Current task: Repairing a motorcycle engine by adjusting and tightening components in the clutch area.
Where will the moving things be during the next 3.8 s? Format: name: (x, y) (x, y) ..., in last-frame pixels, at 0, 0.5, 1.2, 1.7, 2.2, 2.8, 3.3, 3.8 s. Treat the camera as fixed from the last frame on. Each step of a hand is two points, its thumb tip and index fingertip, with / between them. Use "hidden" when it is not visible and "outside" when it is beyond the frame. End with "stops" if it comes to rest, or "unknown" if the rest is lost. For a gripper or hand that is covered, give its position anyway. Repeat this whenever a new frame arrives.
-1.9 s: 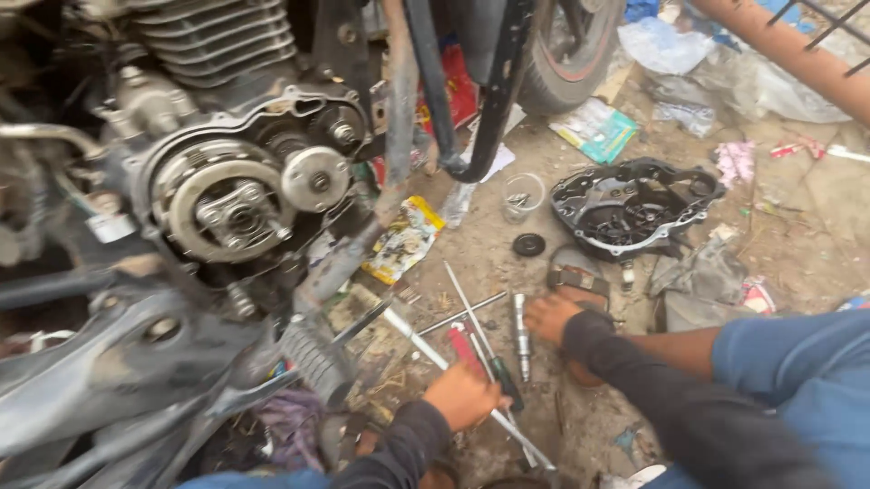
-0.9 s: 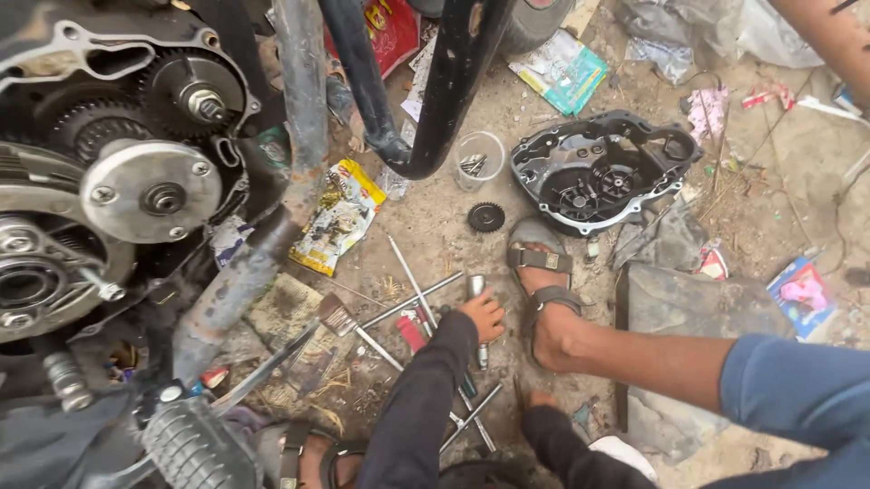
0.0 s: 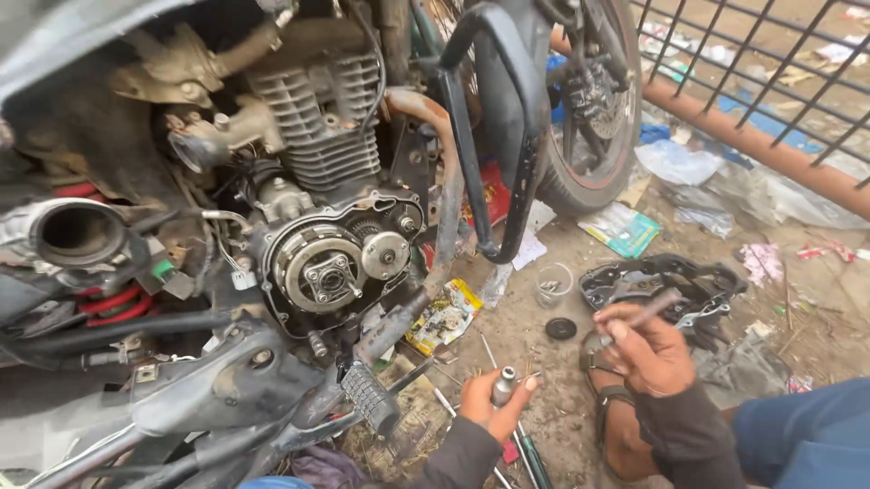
silver impact driver body: (503, 388) (493, 395) (470, 386) (434, 354) (453, 379) (453, 360) (468, 343) (456, 354)
copper-coloured screwdriver bit: (633, 319) (497, 346) (453, 336) (429, 298) (380, 282) (374, 274) (373, 279) (372, 272)
left hand: (535, 385)/(520, 396) (523, 383)/(508, 379) (496, 375)/(488, 373) (458, 343)/(451, 341) (390, 289)/(407, 294) (384, 282)/(404, 282) stops
right hand: (622, 330)/(606, 322) (475, 367)/(471, 326) (430, 348)/(434, 348) (442, 332)/(432, 297) (445, 362)/(444, 382) (448, 346)/(439, 363) (469, 322)/(437, 342) (458, 364)/(441, 346)

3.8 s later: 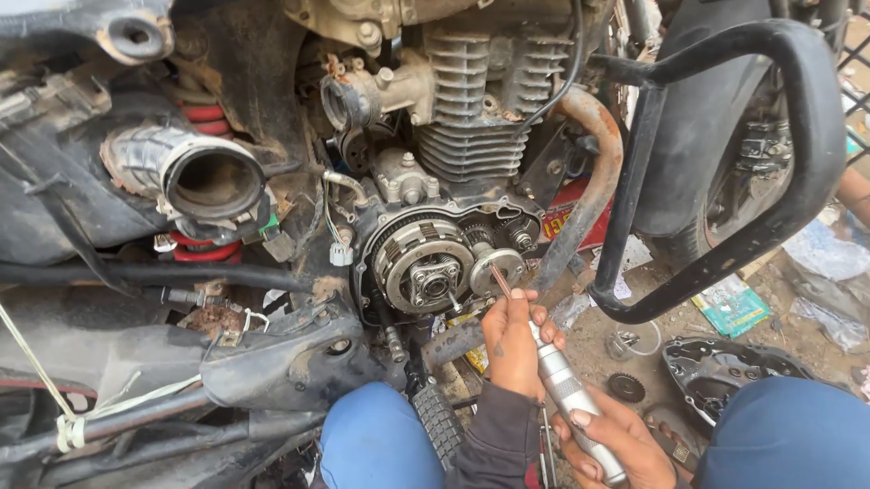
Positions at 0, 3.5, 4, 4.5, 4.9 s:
silver impact driver body: (574, 403) (559, 330) (565, 381) (571, 400) (565, 412)
copper-coloured screwdriver bit: (502, 283) (512, 256) (501, 278) (510, 299) (494, 300)
left hand: (516, 291)/(534, 297) (605, 333)/(578, 340) (595, 358)/(568, 366) (584, 409)/(581, 396) (552, 417)/(567, 391)

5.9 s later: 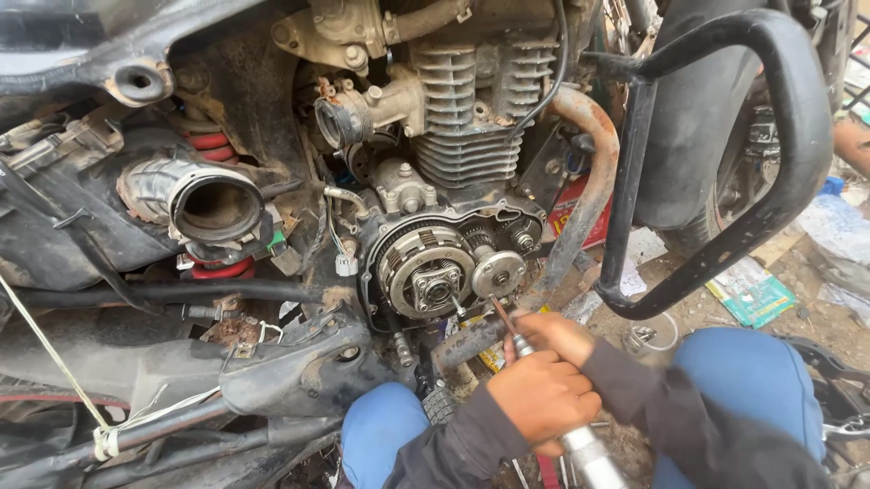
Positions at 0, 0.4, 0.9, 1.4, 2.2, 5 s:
silver impact driver body: (564, 418) (562, 416) (556, 438) (597, 407) (606, 397) hidden
copper-coloured screwdriver bit: (502, 314) (507, 313) (500, 329) (532, 293) (536, 291) hidden
left hand: (553, 441)/(572, 413) (577, 408)/(572, 391) (565, 403)/(559, 394) (596, 390)/(593, 375) (590, 388)/(601, 361) unknown
right hand: (523, 319)/(519, 328) (558, 451)/(560, 449) outside/(540, 466) (591, 382)/(588, 343) (601, 403)/(589, 382) (559, 481)/(583, 464)

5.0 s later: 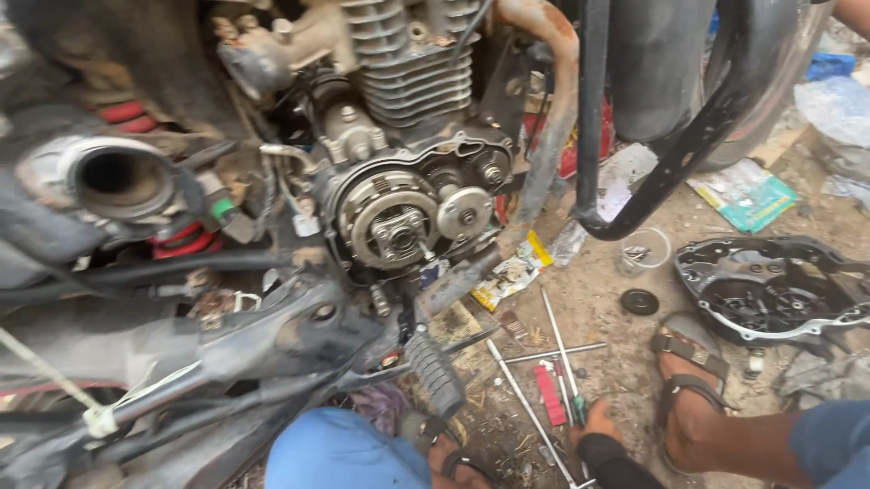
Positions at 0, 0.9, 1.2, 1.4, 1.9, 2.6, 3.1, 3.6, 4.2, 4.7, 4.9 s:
long green-handled screwdriver: (567, 369) (598, 374) (576, 369) (580, 365) (583, 364) (538, 391) (550, 374) (543, 367) (556, 365) (544, 357) (555, 366)
right hand: (574, 424)/(597, 407) (659, 459)/(663, 424) (646, 440)/(646, 412) (649, 426)/(651, 404) (679, 436)/(664, 415) (693, 430)/(678, 395) (566, 354)/(528, 307) (502, 332)/(489, 311) (516, 334)/(493, 306) (501, 341)/(457, 302) (508, 348)/(472, 288)

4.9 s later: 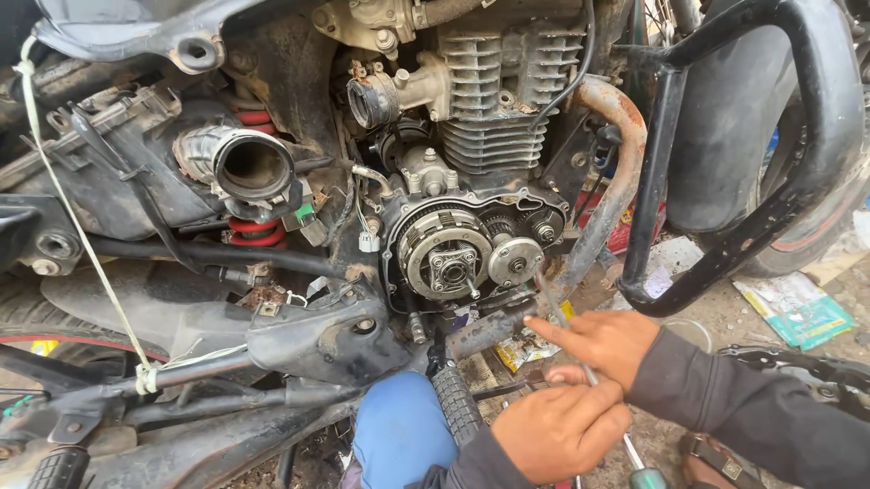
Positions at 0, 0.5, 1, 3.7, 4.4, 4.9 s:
long green-handled screwdriver: (604, 401) (430, 346) (416, 367) hidden hidden hidden
left hand: (607, 436)/(611, 420) (446, 350)/(456, 340) (440, 363)/(444, 352) (650, 335)/(647, 336) (663, 336)/(656, 335) (648, 320)/(650, 332)
right hand: (554, 379)/(527, 318) (580, 369)/(597, 361) (597, 359)/(603, 360) unknown

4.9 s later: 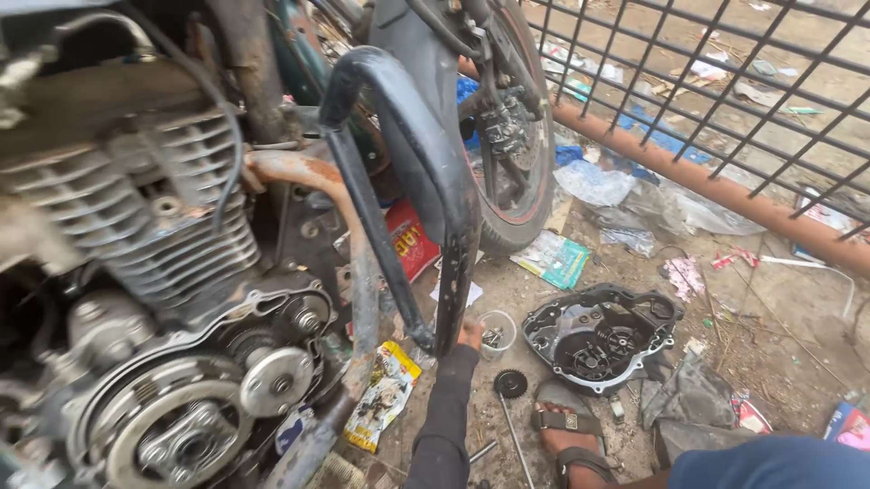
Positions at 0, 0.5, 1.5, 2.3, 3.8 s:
long green-handled screwdriver: hidden (519, 481) outside outside outside
left hand: (467, 320)/(474, 329) (491, 476)/(500, 443) outside/(409, 486) outside outside

